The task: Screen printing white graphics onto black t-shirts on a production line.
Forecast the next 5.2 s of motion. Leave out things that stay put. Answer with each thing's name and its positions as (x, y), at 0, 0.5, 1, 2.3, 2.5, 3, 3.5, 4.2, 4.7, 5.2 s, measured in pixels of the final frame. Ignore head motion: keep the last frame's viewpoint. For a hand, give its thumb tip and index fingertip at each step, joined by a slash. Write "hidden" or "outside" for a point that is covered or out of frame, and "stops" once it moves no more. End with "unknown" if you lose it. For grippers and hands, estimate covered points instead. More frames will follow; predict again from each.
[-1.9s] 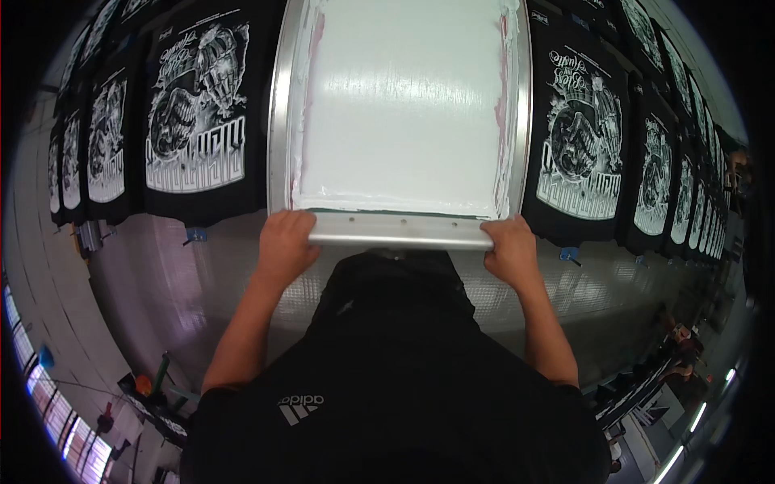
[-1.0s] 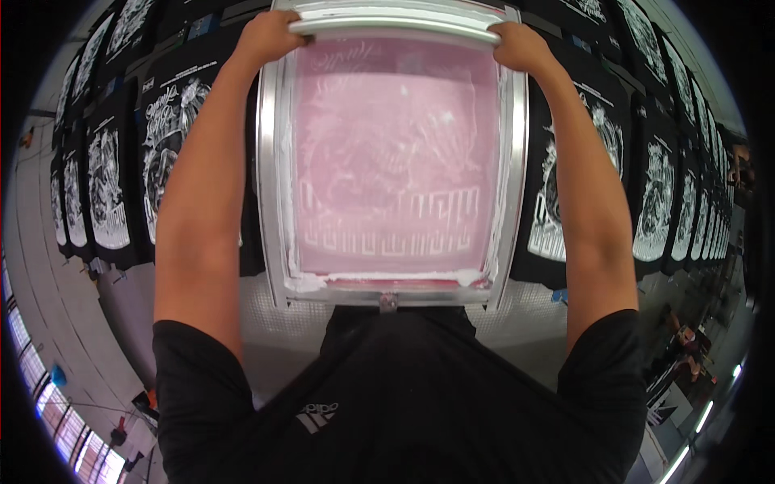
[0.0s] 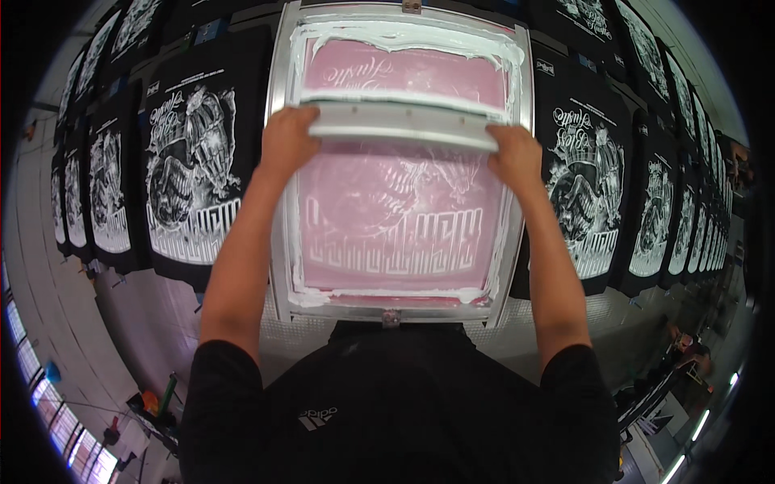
aluminum-handled squeegee: (406, 123) (403, 150) (394, 318) (388, 8) (393, 9) (398, 278) (390, 287) (475, 276) (568, 268) (563, 252)
aluminum-framed printing screen: (401, 160) (401, 160) (401, 160) (399, 155) (405, 158) (407, 147) (400, 169) (471, 176) (573, 190) (564, 191)
left hand: (310, 135)/(317, 111) (300, 160)/(291, 146) (312, 329)/(317, 314) (391, 336)/(391, 335) (397, 336)/(393, 341) (401, 317)/(394, 326) (381, 329)/(371, 330) (336, 273)/(329, 258) (492, 262)/(478, 247) (484, 246)/(469, 232)
right hand: (499, 153)/(489, 128) (520, 180)/(508, 158) (473, 330)/(468, 310) (467, 21)/(456, 10) (453, 19)/(437, 5) (452, 288)/(436, 273) (482, 304)/(485, 283) (560, 289)/(563, 273) (617, 282)/(620, 269) (614, 269)/(616, 256)

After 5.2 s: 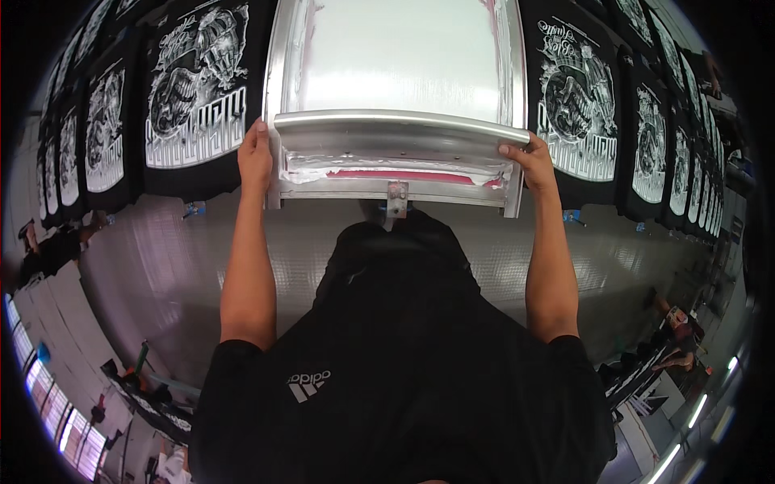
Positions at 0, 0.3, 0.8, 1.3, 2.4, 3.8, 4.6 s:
aluminum-handled squeegee: (400, 131) (399, 140) (410, 106) outside (403, 72) (404, 64) (404, 178)
left hand: (260, 124)/(262, 120) (267, 132)/(264, 127) (318, 107)/(309, 94) (321, 12)/outside (313, 87)/(318, 65) (311, 78)/(318, 58) (305, 192)/(310, 171)
right hand: (501, 150)/(504, 135) (495, 154)/(498, 140) (512, 137)/(501, 124) (477, 15)/(472, 5) (490, 103)/(483, 80) (492, 89)/(482, 68) (498, 196)/(488, 176)

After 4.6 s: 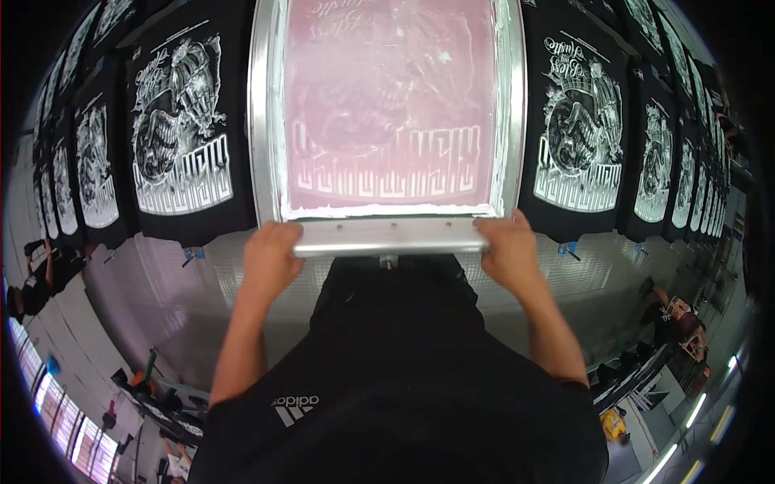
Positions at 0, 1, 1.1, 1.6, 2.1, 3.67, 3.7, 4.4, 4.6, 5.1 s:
aluminum-handled squeegee: (392, 237) outside outside outside (381, 45) (533, 207) (544, 208) (572, 188) stops
aluminum-framed printing screen: (390, 99) (390, 99) (390, 99) (391, 93) (392, 88) (529, 115) (546, 119) (571, 128) (571, 134) (576, 134)
left hand: (295, 253)/(298, 234) outside outside (390, 277)/(382, 285) (396, 263)/(390, 275) (383, 191)/(378, 181) (414, 184)/(404, 175) (480, 174)/(466, 168) (481, 169)/(467, 161) (498, 174)/(480, 168)
right hand: (489, 246)/(479, 226) outside outside outside (458, 51)/(435, 37) (598, 235)/(602, 222) (608, 236)/(612, 225) (626, 208)/(625, 195) (624, 210)/(624, 198) (624, 214)/(624, 202)

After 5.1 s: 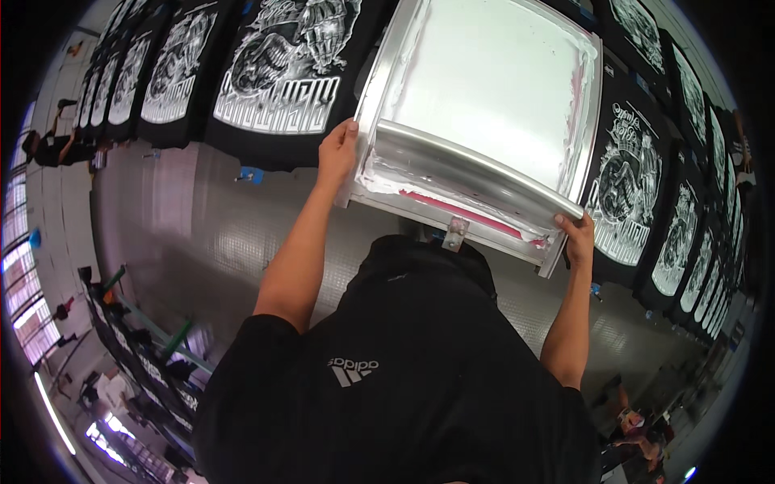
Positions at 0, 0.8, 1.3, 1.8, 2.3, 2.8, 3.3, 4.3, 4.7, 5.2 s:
aluminum-handled squeegee: (475, 175) (507, 210) (530, 256) (533, 234) (486, 196) (469, 202) (487, 170) (520, 11) (513, 38) (563, 142)
left hand: (355, 124)/(354, 124) (158, 308)/(191, 313) (118, 177)/(135, 184) (124, 215)/(140, 225) (417, 189)/(429, 140) (394, 185)/(391, 165) (406, 136)/(406, 120) outside outside (562, 69)/(579, 78)
right hand: (555, 218)/(560, 205) (569, 247)/(572, 231) (579, 270)/(580, 255) (578, 259)/(580, 246) (551, 240)/(556, 227) (516, 276)/(510, 260) (557, 227)/(557, 213) (595, 53)/(587, 41) (577, 101)/(574, 91) (522, 226)/(537, 224)

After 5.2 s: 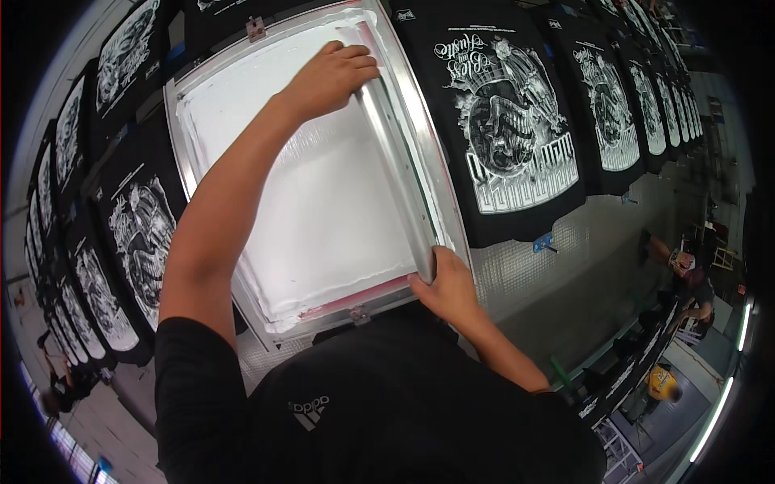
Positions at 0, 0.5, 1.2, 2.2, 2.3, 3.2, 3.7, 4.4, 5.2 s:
aluminum-handled squeegee: (401, 163) (294, 122) (265, 78) (244, 260) (246, 255) (293, 125) (351, 317) (315, 203) (322, 249)
left hand: (350, 79)/(373, 72) (205, 130)/(211, 113) (185, 133)/(185, 114) (278, 338)/(267, 338) (283, 333)/(270, 337) (225, 173)/(221, 152) (279, 344)/(273, 333) (244, 247)/(241, 234) (245, 286)/(239, 272)
right hand: (417, 275)/(434, 257) (410, 150)/(405, 139) (375, 52)/(357, 39) (228, 156)/(227, 164) (228, 147)/(232, 158) (390, 100)/(377, 93) (455, 290)/(436, 278) (418, 184)/(396, 167) (438, 216)/(415, 200)

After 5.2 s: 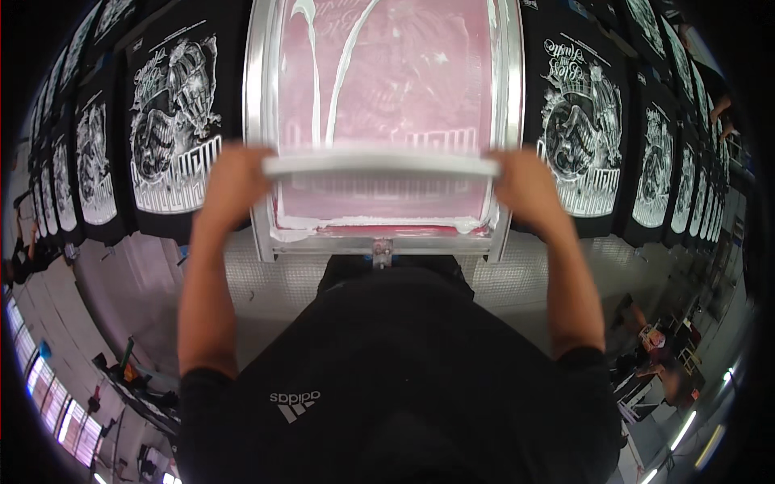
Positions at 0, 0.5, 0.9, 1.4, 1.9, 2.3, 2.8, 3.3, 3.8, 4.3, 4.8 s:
aluminum-handled squeegee: (381, 163) (384, 237) (391, 16) (382, 160) (382, 242) (390, 19) outside outside (384, 154) (388, 242) (385, 188)
left hand: (273, 175)/(273, 157) (297, 250)/(299, 236) (292, 30)/(298, 13) (272, 180)/(272, 156) (295, 256)/(298, 241) (295, 31)/(298, 14) outside (387, 279)/(381, 289) (393, 259)/(389, 271) (389, 261)/(378, 266) (233, 189)/(239, 180)
right hand: (505, 181)/(487, 157) (475, 256)/(467, 233) (486, 39)/(480, 27) (507, 177)/(491, 157) (473, 260)/(465, 236) (490, 46)/(483, 32) outside outside (445, 159)/(421, 139) (442, 253)/(430, 234) (482, 206)/(484, 189)

